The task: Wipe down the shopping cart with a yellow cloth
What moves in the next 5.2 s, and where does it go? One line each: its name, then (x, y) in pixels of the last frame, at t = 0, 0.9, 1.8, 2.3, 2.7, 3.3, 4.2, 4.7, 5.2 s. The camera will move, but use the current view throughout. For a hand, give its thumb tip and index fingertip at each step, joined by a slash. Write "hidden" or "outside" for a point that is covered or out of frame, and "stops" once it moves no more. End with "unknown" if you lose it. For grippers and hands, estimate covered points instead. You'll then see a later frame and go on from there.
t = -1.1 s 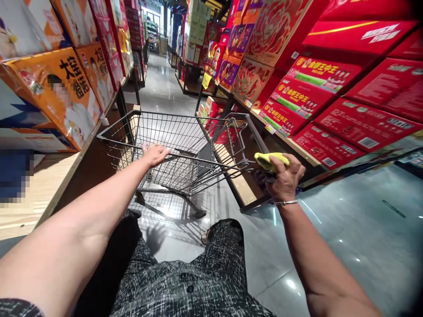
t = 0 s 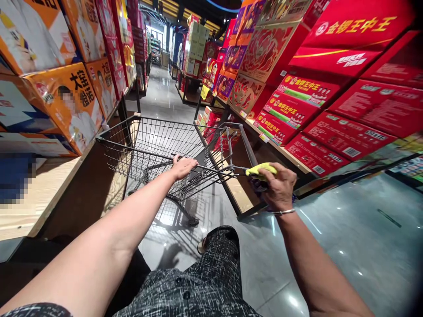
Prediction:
black wire shopping cart: (178, 160) (181, 158) (177, 155) (180, 153) (184, 155) (179, 154) (182, 153) (186, 153) (187, 152)
yellow cleaning cloth: (261, 172) (243, 169) hidden hidden (233, 147) (170, 150) (152, 176) (237, 163) (229, 160)
left hand: (195, 161)/(198, 168) (198, 175)/(197, 159) (182, 157)/(181, 161) (170, 151)/(173, 156) (171, 152)/(174, 154) (168, 153)/(173, 151) (170, 154)/(171, 155) (162, 153)/(168, 146) (191, 184)/(195, 167)
right hand: (261, 179)/(257, 170) (247, 176)/(241, 166) unknown

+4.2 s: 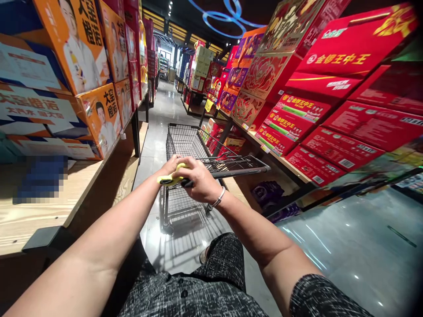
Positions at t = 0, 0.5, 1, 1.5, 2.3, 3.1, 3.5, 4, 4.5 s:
black wire shopping cart: (195, 158) (197, 160) (198, 158) (193, 160) (189, 158) (187, 160) (191, 161) (195, 162) (200, 164)
yellow cleaning cloth: (172, 177) (242, 170) (235, 167) (238, 168) (219, 181) (216, 165) (210, 166) (190, 183) (199, 164)
left hand: (183, 160)/(183, 161) (177, 158)/(181, 153) (201, 187)/(205, 172) (174, 174)/(178, 168) (199, 182)/(201, 171) (184, 166)/(185, 170) (176, 162)/(176, 167) (175, 170)/(171, 173) (180, 168)/(179, 162)
right hand: (183, 181)/(173, 180) (244, 178)/(240, 173) (238, 175)/(233, 167) (241, 179)/(236, 170) (223, 187)/(216, 184) (219, 166)/(218, 166) (211, 174)/(209, 169) (189, 190)/(184, 188) (200, 171)/(197, 165)

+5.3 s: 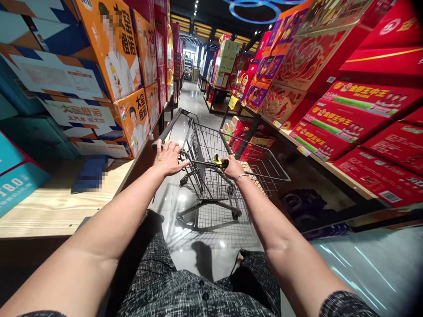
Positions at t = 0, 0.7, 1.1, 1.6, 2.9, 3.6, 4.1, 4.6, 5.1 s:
black wire shopping cart: (221, 167) (224, 180) (217, 187) (213, 183) (209, 178) (209, 176) (214, 175) (215, 181) (221, 184)
yellow cleaning cloth: (219, 161) (202, 161) (197, 145) (193, 180) (223, 135) (231, 151) (212, 191) (189, 195) (190, 190)
left hand: (189, 161)/(184, 150) (185, 154)/(183, 153) (181, 159)/(177, 152) (184, 149)/(179, 150) (182, 157)/(184, 138) (181, 156)/(185, 138) (182, 154)/(184, 141) (181, 154)/(184, 141) (196, 157)/(196, 148)
right hand: (221, 166)/(220, 163) (199, 166)/(200, 163) (198, 149)/(197, 146) (194, 183)/(190, 182) (220, 151)/(218, 145) (225, 154)/(224, 155) (216, 195)/(212, 192) (186, 194)/(187, 193) (191, 194)/(190, 191)

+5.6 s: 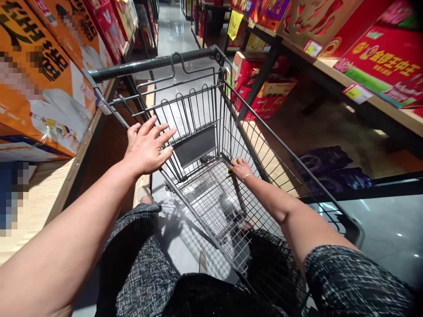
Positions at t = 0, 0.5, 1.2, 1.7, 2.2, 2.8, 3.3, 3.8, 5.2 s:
black wire shopping cart: (221, 172) (216, 178) (214, 175) (204, 184) (202, 179) (201, 180) (199, 175) (202, 174) (192, 174)
yellow cleaning cloth: (231, 168) (245, 129) (213, 191) (174, 182) (212, 156) (243, 134) (222, 195) (189, 220) (248, 164)
left hand: (172, 147)/(177, 131) (168, 146)/(177, 128) (165, 136)/(166, 125) (163, 151)/(171, 139) (158, 149)/(168, 136) (163, 152)/(169, 135) (156, 146)/(167, 135) (156, 143)/(163, 134) (163, 154)/(175, 142)
right hand: (234, 167)/(231, 169) (240, 139)/(237, 137) (212, 197)/(207, 191) (172, 190)/(170, 170) unknown

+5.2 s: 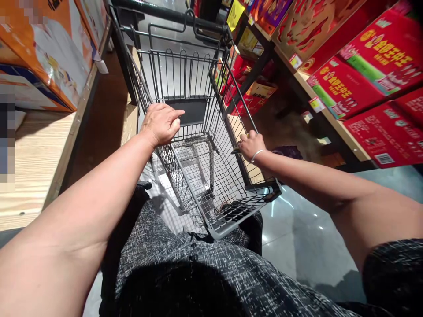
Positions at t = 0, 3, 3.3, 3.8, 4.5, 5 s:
black wire shopping cart: (202, 145) (206, 143) (215, 142) (230, 145) (256, 145) (267, 149)
yellow cleaning cloth: (241, 146) (218, 201) (235, 193) (262, 145) (227, 118) (179, 140)
left hand: (179, 123)/(189, 114) (180, 117)/(175, 126) (189, 122)/(179, 134) (245, 151)/(243, 133) (177, 145)/(190, 124) (152, 111)/(182, 100)
right hand: (237, 145)/(238, 149) (229, 205)/(216, 195) (242, 198)/(235, 191) (263, 149)/(261, 142) (231, 129)/(237, 100) (179, 163)/(156, 150)

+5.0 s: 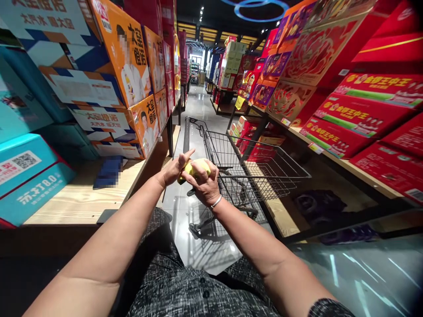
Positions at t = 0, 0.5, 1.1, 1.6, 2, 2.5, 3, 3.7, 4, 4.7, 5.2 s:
black wire shopping cart: (238, 172) (240, 170) (242, 171) (240, 169) (237, 171) (238, 170) (234, 168) (226, 161) (227, 160) (225, 159) (222, 162)
yellow cleaning cloth: (193, 170) (217, 189) (212, 173) (216, 169) (264, 175) (219, 170) (247, 169) (223, 186) (215, 191) (228, 192) (239, 169)
left hand: (181, 153)/(195, 151) (181, 150)/(196, 152) (196, 153)/(197, 164) (211, 178)/(214, 165) (208, 179)/(211, 165) (208, 179)/(211, 172) (205, 171)/(208, 168) (195, 166)/(201, 162) (196, 166)/(199, 162) (211, 171)/(215, 162) (205, 169)/(210, 164)
right hand: (193, 184)/(181, 174) (214, 199)/(208, 199) (211, 181)/(204, 179) (219, 177)/(212, 170) (262, 181)/(258, 174) (220, 176)/(215, 171) (246, 176)/(244, 170) unknown

